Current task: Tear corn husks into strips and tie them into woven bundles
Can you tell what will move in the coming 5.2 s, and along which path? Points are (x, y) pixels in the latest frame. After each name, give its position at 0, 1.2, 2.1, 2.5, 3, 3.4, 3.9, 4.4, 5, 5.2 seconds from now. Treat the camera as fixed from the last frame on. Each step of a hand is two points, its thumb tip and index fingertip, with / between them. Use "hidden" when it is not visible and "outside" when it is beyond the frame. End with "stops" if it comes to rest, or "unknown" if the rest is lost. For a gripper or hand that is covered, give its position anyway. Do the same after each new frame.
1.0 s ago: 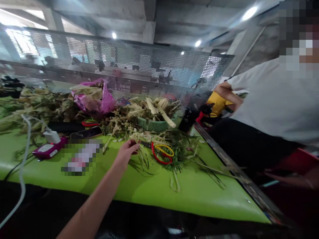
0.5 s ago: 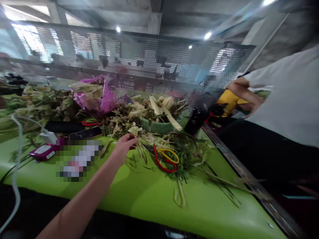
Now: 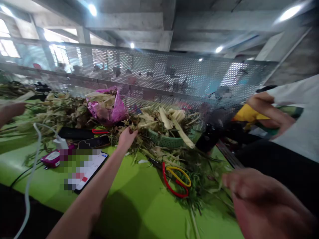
rolled pale corn husk bundle: (183, 135) (168, 126) (175, 154) (172, 152) (176, 155) (177, 155) (158, 142) (171, 149) (165, 152) (164, 150)
left hand: (139, 132)/(136, 132) (166, 150)/(167, 147) (170, 162)/(167, 167) (162, 151)/(161, 163) (164, 158)/(160, 163) (160, 155)/(155, 162) (154, 145)/(151, 151) (160, 151)/(158, 157) (169, 164)/(165, 155) (165, 159)/(163, 155)
right hand: (283, 212)/(251, 201) (180, 154)/(184, 147) (185, 148)/(183, 150) (185, 152)/(184, 152) (201, 146)/(200, 147) (212, 146)/(214, 149) (212, 149)/(217, 149) (182, 149)/(180, 149) (192, 148)/(192, 156) (207, 146)/(208, 154)

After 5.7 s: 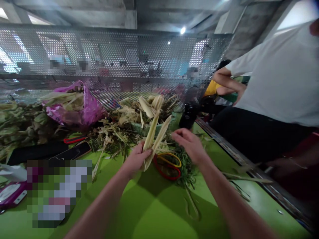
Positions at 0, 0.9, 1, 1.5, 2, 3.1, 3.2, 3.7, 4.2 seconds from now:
rolled pale corn husk bundle: (153, 138) (157, 139) (157, 139) (152, 132) (149, 130) (146, 127) (142, 126) (153, 131) (150, 132)
left hand: (154, 149)/(153, 144) (155, 148)/(156, 146) (153, 148)/(154, 147) (150, 146)/(150, 146) (147, 144)/(146, 147) (142, 141)/(141, 145) (139, 141)/(138, 144) (150, 147)/(147, 145) (147, 142)/(148, 147)
right hand: (172, 134)/(173, 136) (158, 149)/(157, 143) (158, 148)/(156, 143) (157, 147)/(157, 146) (157, 148)/(157, 147) (164, 145)/(165, 145) (170, 140)/(171, 140) (154, 145)/(153, 147) (175, 136)/(176, 132)

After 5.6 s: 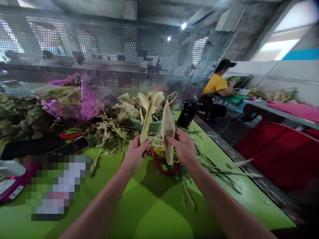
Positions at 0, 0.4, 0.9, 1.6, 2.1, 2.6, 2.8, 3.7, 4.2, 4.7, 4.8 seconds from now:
rolled pale corn husk bundle: (147, 123) (86, 101) (191, 189) (129, 120) (129, 127) stops
broad pale corn husk leaf: (168, 131) (177, 135) (190, 126) (171, 132) (164, 136) (153, 126) (160, 130) (153, 125) (155, 128) stops
left hand: (152, 140)/(149, 143) (118, 125)/(115, 127) (187, 221)/(181, 204) (149, 135)/(144, 127) (156, 147)/(154, 152) (150, 143)/(148, 146) (155, 146)/(152, 148) (150, 145)/(149, 145) (155, 145)/(154, 145) stops
right hand: (166, 136)/(167, 134) (177, 132)/(179, 130) (187, 126)/(186, 127) (169, 135)/(170, 137) (166, 135)/(168, 144) (162, 140)/(162, 139) (157, 145)/(158, 144) stops

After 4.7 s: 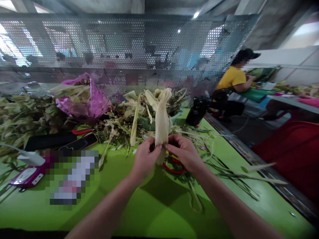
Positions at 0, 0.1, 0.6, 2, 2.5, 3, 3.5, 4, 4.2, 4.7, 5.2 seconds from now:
broad pale corn husk leaf: (162, 125) (162, 125) (161, 125) (144, 127) (162, 130) (164, 132) (164, 129) (166, 132) (165, 132) (171, 133) (204, 143)
left hand: (161, 145)/(163, 144) (161, 145)/(162, 144) (161, 145)/(162, 146) (151, 137)/(152, 138) (162, 146)/(162, 143) (161, 146)/(163, 143) (162, 147)/(161, 143) (161, 144)/(160, 146) (161, 144)/(160, 146) (149, 136)/(147, 139) (153, 137)/(152, 142)
right hand: (165, 145)/(165, 144) (165, 145)/(165, 144) (164, 145)/(164, 145) (231, 146)/(219, 152) (162, 144)/(164, 144) (163, 143)/(168, 141) (163, 143)/(166, 141) (162, 144)/(163, 143) (162, 145)/(161, 142) (175, 151)/(176, 148) (181, 147)/(182, 144)

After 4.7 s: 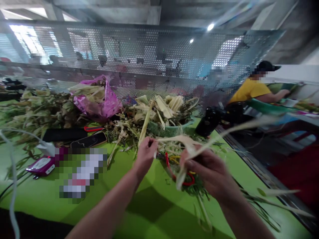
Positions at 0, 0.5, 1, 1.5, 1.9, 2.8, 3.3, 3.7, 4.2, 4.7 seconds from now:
rolled pale corn husk bundle: (146, 123) (146, 123) (146, 123) (146, 123) (145, 123) (150, 121) (154, 129) (147, 125) (144, 118) (128, 119)
broad pale corn husk leaf: (184, 141) (224, 157) (183, 138) (172, 154) (152, 200) stops
left hand: (159, 141)/(157, 145) (164, 144)/(162, 149) (173, 154)/(178, 156) (137, 132)/(132, 121) (143, 136)/(139, 135) (158, 141)/(151, 138) (156, 142)/(153, 140) (153, 139)/(155, 137) (153, 138)/(150, 135) (136, 129)/(131, 123)
right hand: (189, 160)/(190, 158) (197, 158)/(196, 155) (177, 150)/(177, 144) (170, 164)/(170, 162) (156, 188)/(155, 185) (157, 145)/(159, 140) (168, 143)/(168, 137) (160, 142)/(158, 139) (153, 143)/(155, 143) (166, 137)/(167, 139)

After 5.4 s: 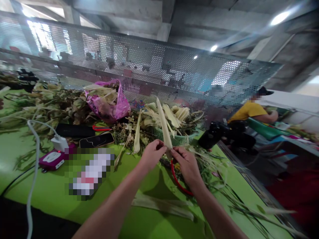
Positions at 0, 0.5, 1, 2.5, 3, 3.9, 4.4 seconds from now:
tapered pale corn husk leaf: (165, 127) (173, 133) (175, 131) (174, 135) (174, 133) (199, 141) hidden
left hand: (166, 148)/(166, 149) (167, 152)/(167, 153) (168, 154)/(166, 153) (168, 152)/(169, 154) (167, 151)/(167, 153) (150, 140)/(149, 143) (133, 129)/(131, 132)

